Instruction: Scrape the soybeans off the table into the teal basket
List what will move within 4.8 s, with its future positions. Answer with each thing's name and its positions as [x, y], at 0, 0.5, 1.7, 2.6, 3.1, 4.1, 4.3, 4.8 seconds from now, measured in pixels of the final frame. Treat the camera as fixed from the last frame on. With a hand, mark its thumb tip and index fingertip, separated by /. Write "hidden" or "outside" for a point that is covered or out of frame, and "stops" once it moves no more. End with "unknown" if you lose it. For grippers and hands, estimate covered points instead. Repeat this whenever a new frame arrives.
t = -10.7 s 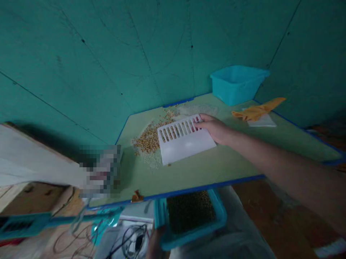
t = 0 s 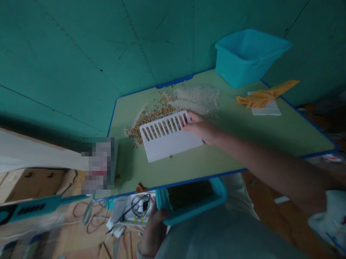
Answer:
white slotted plastic scraper: [170, 136] [172, 149] [155, 137] [160, 133] [159, 144] [170, 161] [169, 162] [167, 166]
teal basket containing beans: [191, 199] [193, 196] [185, 195] [185, 195] [185, 195] [191, 198] [192, 198] [194, 197]
left hand: [168, 210]/[166, 188] [169, 207]/[170, 195] [164, 204]/[160, 185] [163, 204]/[160, 187] [164, 204]/[160, 186] [166, 208]/[165, 185] stops
right hand: [182, 128]/[180, 123] [191, 147]/[187, 142] [178, 133]/[175, 131] [181, 126]/[180, 125] [178, 133]/[183, 134] [184, 150]/[187, 147] [184, 151]/[186, 148] [188, 168]/[182, 166]

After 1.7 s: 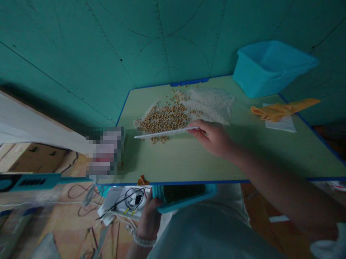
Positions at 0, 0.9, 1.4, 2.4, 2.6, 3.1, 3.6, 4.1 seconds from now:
white slotted plastic scraper: [167, 132] [171, 130] [169, 140] [176, 159] [176, 159] [174, 163] [175, 163] [186, 168]
teal basket containing beans: [184, 196] [185, 196] [185, 196] [190, 199] [191, 200] [193, 199] [199, 201] [179, 201]
left hand: [163, 200]/[161, 182] [162, 200]/[160, 183] [163, 200]/[161, 182] [165, 204]/[165, 182] [165, 204]/[166, 182] [167, 204]/[167, 181] [168, 204]/[168, 180] [152, 204]/[154, 187]
right hand: [190, 133]/[186, 131] [194, 126]/[193, 125] [190, 133]/[194, 134] [192, 151]/[195, 148] [193, 152]/[195, 149] [195, 169]/[189, 166] [195, 169]/[186, 165] [194, 156]/[192, 155]

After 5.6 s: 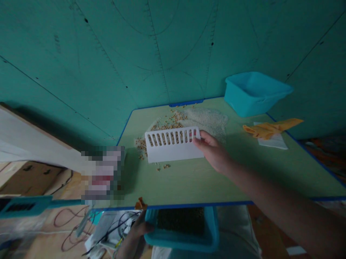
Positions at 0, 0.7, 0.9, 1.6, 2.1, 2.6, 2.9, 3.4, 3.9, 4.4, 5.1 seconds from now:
white slotted plastic scraper: [174, 145] [171, 150] [173, 147] [171, 150] [171, 151] [172, 154] [172, 162] [166, 186] [174, 140] [175, 147] [174, 151]
loose soybeans: [162, 127] [164, 131] [163, 129] [163, 132] [163, 132] [164, 133] [164, 133] [164, 133] [164, 133] [157, 140] [158, 135]
right hand: [192, 140]/[188, 137] [189, 143]/[186, 141] [191, 141]/[188, 139] [189, 144]/[186, 142] [189, 145]/[186, 144] [189, 145]/[186, 144] [186, 154]/[183, 150] [186, 186]/[181, 179] [192, 141]/[191, 138] [192, 140]/[189, 137] [190, 143]/[187, 140]

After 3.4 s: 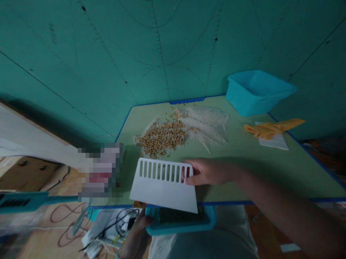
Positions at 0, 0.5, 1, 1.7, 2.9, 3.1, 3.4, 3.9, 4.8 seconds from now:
white slotted plastic scraper: [165, 185] [174, 138] [174, 145] [174, 149] [172, 157] [172, 157] [173, 158] [172, 167] [175, 184]
loose soybeans: [163, 137] [163, 137] [157, 137] [159, 132] [156, 139] stops
right hand: [186, 185]/[181, 178] [193, 140]/[191, 136] [192, 138]/[190, 135] [190, 142]/[187, 138] [187, 147]/[184, 145] [187, 148]/[185, 146] [188, 149]/[186, 147] [187, 159]/[186, 158] [195, 179]/[192, 175]

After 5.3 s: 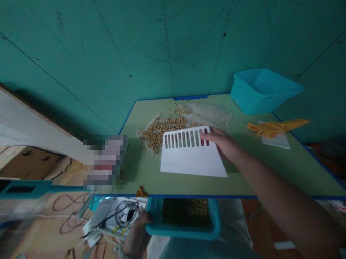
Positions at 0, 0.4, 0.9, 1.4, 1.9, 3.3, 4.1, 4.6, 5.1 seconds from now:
white slotted plastic scraper: [191, 153] [197, 145] [197, 144] [195, 146] [195, 149] [194, 151] [193, 148] [194, 141] [197, 132]
teal basket containing beans: [184, 217] [191, 226] [195, 228] [186, 222] [185, 223] [173, 223] [177, 224] [182, 206] [189, 210]
left hand: [154, 217]/[155, 215] [160, 243]/[164, 210] [162, 230]/[158, 204] [151, 232]/[153, 201] [151, 235]/[159, 215] [144, 229]/[148, 229] [154, 225]/[157, 218] [151, 214]/[154, 199] [152, 225]/[163, 203]
right hand: [199, 137]/[200, 138] [206, 129]/[209, 133] [207, 129]/[209, 132] [205, 130]/[209, 134] [203, 132]/[205, 135] [202, 135]/[204, 138] [201, 131]/[203, 133] [204, 124]/[204, 127] [214, 114]/[212, 119]

